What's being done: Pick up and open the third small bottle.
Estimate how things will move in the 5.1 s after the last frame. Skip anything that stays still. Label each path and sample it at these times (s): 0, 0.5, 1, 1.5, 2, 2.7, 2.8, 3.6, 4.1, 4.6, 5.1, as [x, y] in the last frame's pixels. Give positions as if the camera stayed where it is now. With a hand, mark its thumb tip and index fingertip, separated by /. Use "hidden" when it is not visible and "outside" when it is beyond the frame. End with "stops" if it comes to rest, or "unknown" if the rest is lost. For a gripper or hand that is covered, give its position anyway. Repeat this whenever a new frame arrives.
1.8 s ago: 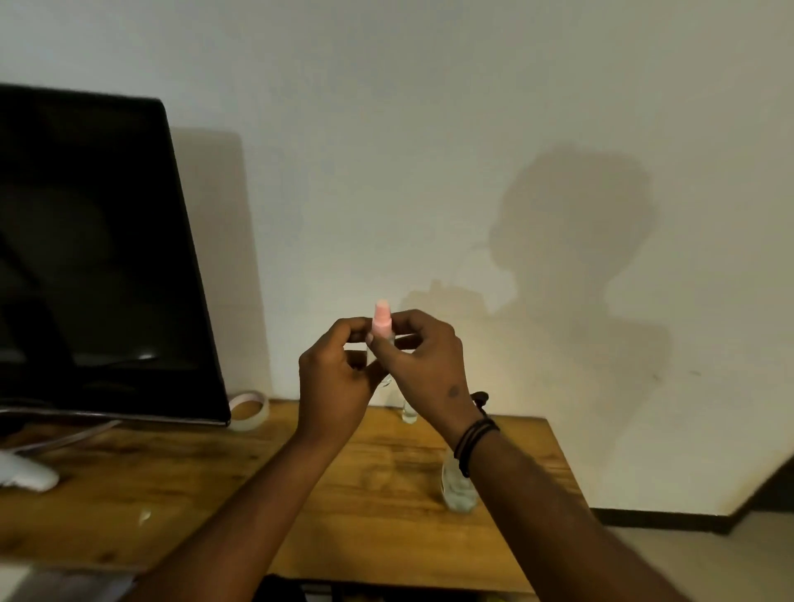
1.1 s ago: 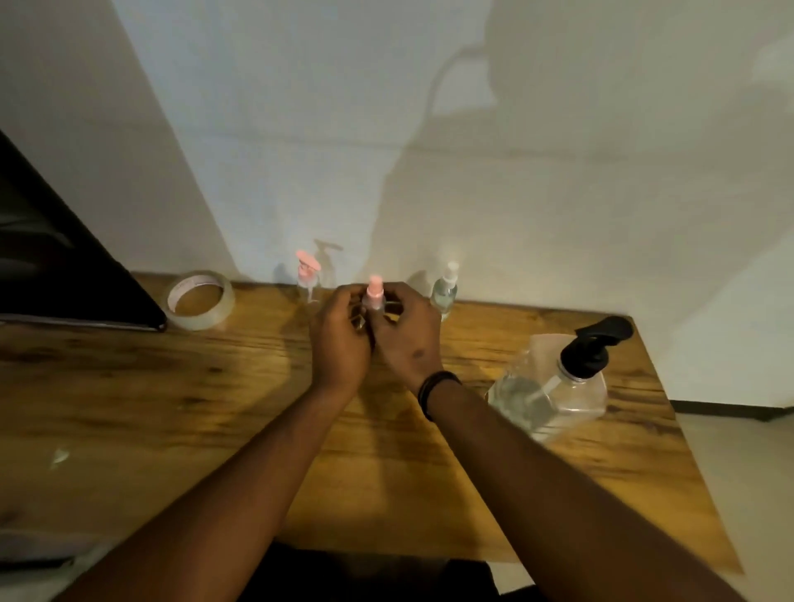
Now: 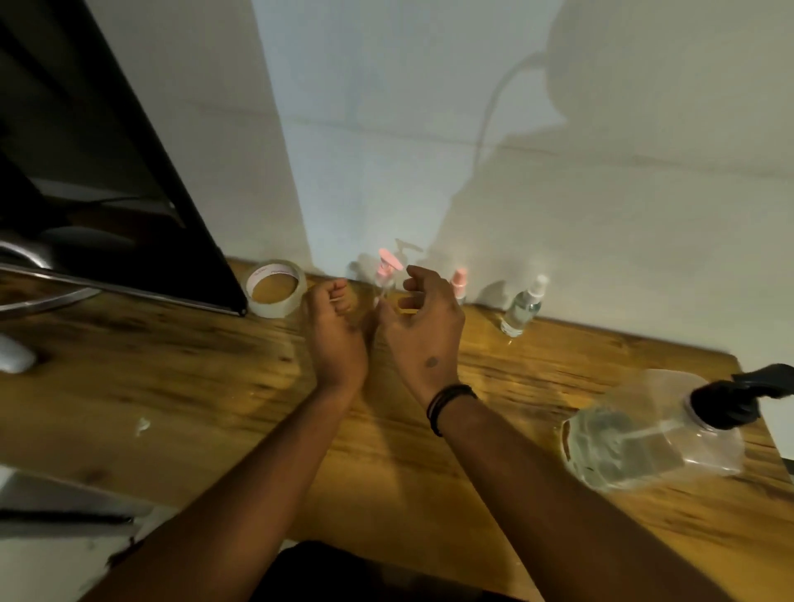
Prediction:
small clear pump bottle body: [383, 290] [376, 294] [383, 322] hidden hidden hidden hidden hidden hidden hidden hidden
pink pump cap with dip tube: [387, 267] [381, 265] [386, 288] hidden hidden hidden hidden hidden hidden hidden hidden
left hand: [374, 298]/[344, 284] [367, 283]/[373, 269] [390, 311]/[381, 294] unknown
right hand: [380, 296]/[408, 266] [379, 285]/[389, 273] [383, 305]/[400, 300] unknown

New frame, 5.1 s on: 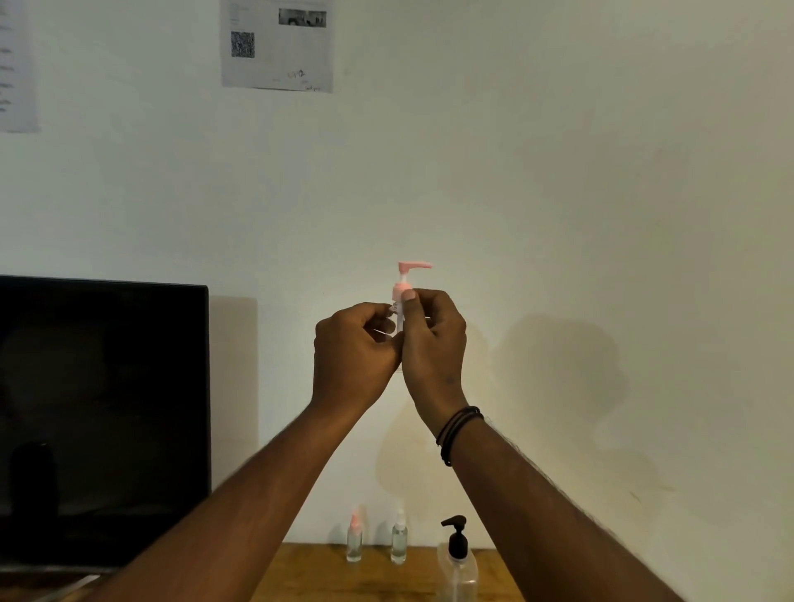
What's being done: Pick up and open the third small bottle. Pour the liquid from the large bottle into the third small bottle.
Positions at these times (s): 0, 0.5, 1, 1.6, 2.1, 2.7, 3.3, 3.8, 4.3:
small clear pump bottle body: [396, 325] [393, 329] [408, 340] [407, 355] [375, 444] [310, 594] outside outside [389, 514]
pink pump cap with dip tube: [403, 289] [403, 290] [428, 235] [485, 220] [438, 372] outside outside stops
left hand: [408, 319]/[393, 306] [401, 323]/[392, 305] [424, 338]/[393, 319] [421, 360]/[395, 339] [390, 450]/[371, 419] outside/[316, 570] outside outside/[295, 586] [400, 522]/[389, 490]
right hand: [411, 288]/[402, 297] [399, 292]/[405, 295] [429, 230]/[422, 242] [481, 213]/[485, 220] [432, 374]/[441, 369] outside/[338, 591] outside outside/[315, 598] [419, 491]/[398, 469]

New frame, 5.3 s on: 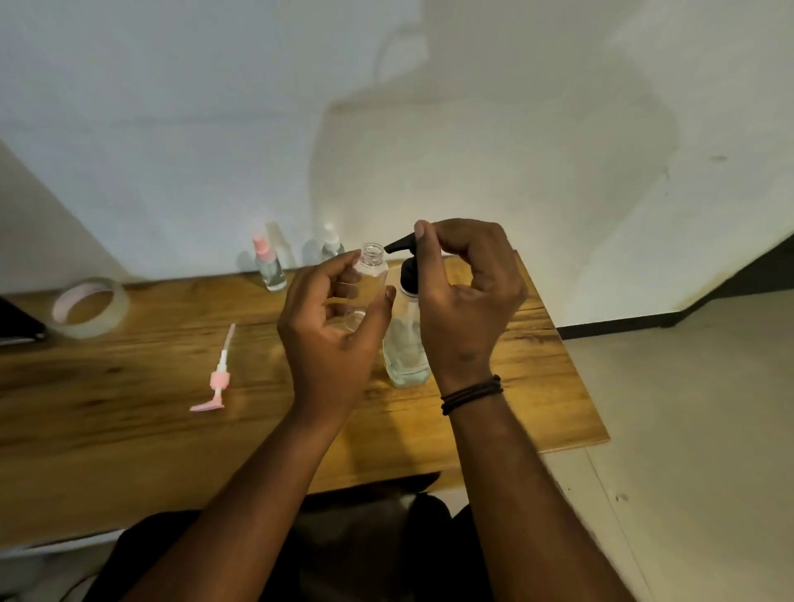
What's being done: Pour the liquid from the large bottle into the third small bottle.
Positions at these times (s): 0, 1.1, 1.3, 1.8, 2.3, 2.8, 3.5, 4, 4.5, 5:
small clear pump bottle body: [363, 283] [349, 277] [351, 273] stops
left hand: [384, 286]/[352, 254] [370, 279]/[332, 247] [368, 279]/[329, 251] [362, 279]/[326, 243] [363, 293]/[330, 256] [356, 299]/[324, 266] [351, 298]/[320, 263] [354, 296]/[318, 264] [354, 295]/[316, 260] [355, 300]/[313, 255]
right hand: [433, 226]/[433, 240] [406, 232]/[415, 229] [409, 233]/[417, 227] [419, 237]/[416, 234] [427, 243]/[415, 250] [418, 228]/[415, 258] [413, 233]/[412, 257] [411, 227]/[410, 253] [414, 222]/[412, 249] [413, 219]/[417, 246]

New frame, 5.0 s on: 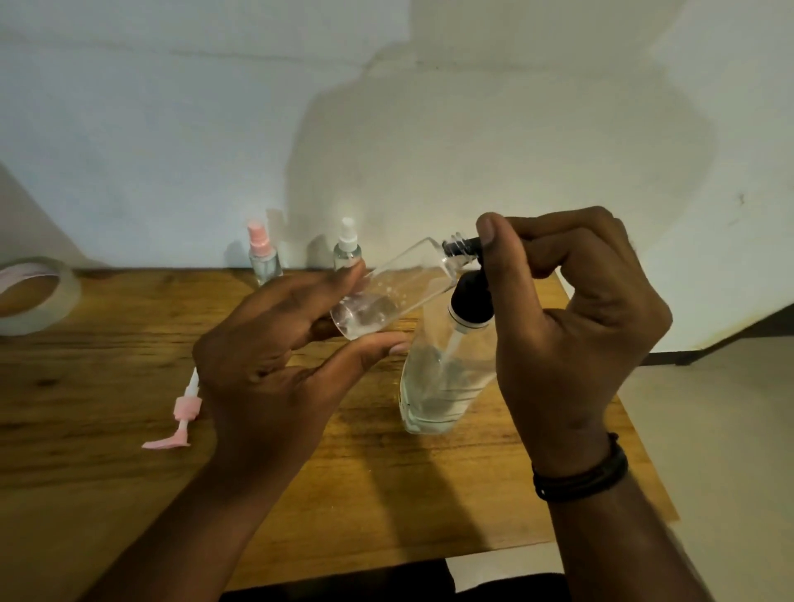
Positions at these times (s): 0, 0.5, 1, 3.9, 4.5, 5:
left hand: [394, 327]/[338, 257] [386, 313]/[331, 255] [388, 315]/[336, 263] unknown
right hand: [507, 216]/[508, 258] [494, 218]/[491, 255] [496, 226]/[490, 263] [500, 234]/[489, 262] stops

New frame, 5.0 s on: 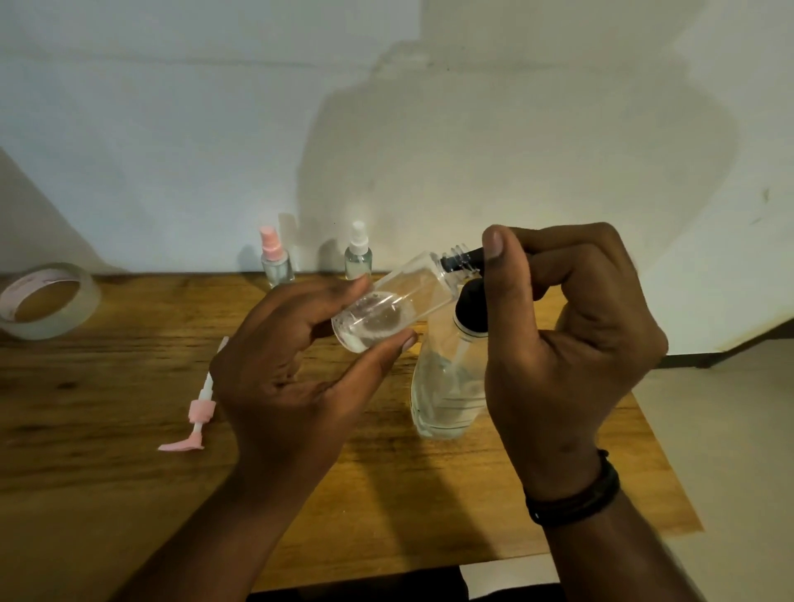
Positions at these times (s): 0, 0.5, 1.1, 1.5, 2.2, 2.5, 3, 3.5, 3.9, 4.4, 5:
right hand: [514, 236]/[505, 268] [501, 244]/[485, 282] [510, 236]/[506, 268] [503, 241]/[489, 279] [509, 238]/[493, 275] [500, 246]/[486, 285] [507, 245]/[501, 275] [505, 246]/[490, 281] [501, 247]/[492, 277] stops

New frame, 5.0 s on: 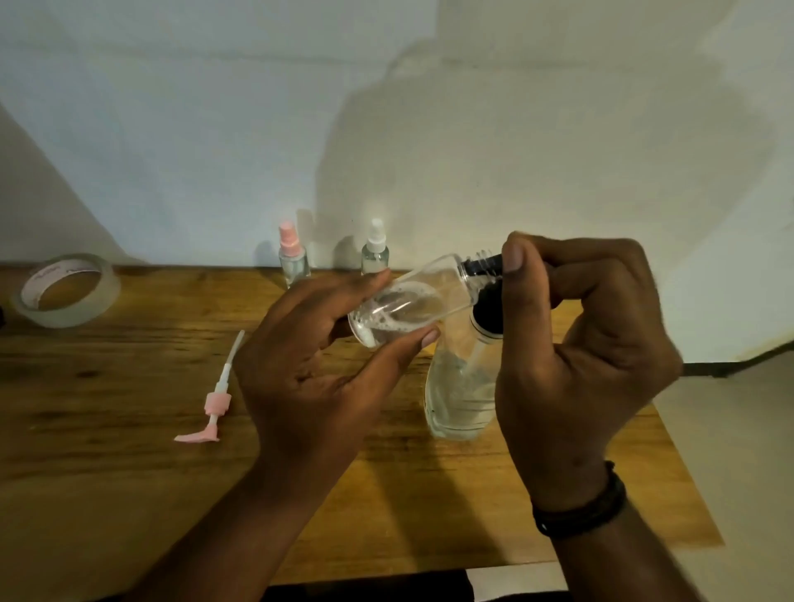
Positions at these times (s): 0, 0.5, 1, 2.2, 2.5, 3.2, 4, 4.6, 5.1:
right hand: [535, 245]/[524, 278] [537, 245]/[527, 274] [539, 242]/[533, 271] [546, 242]/[531, 272] [545, 243]/[531, 274] [542, 245]/[533, 278] [545, 241]/[538, 272] [552, 239]/[540, 272] [548, 234]/[539, 269]

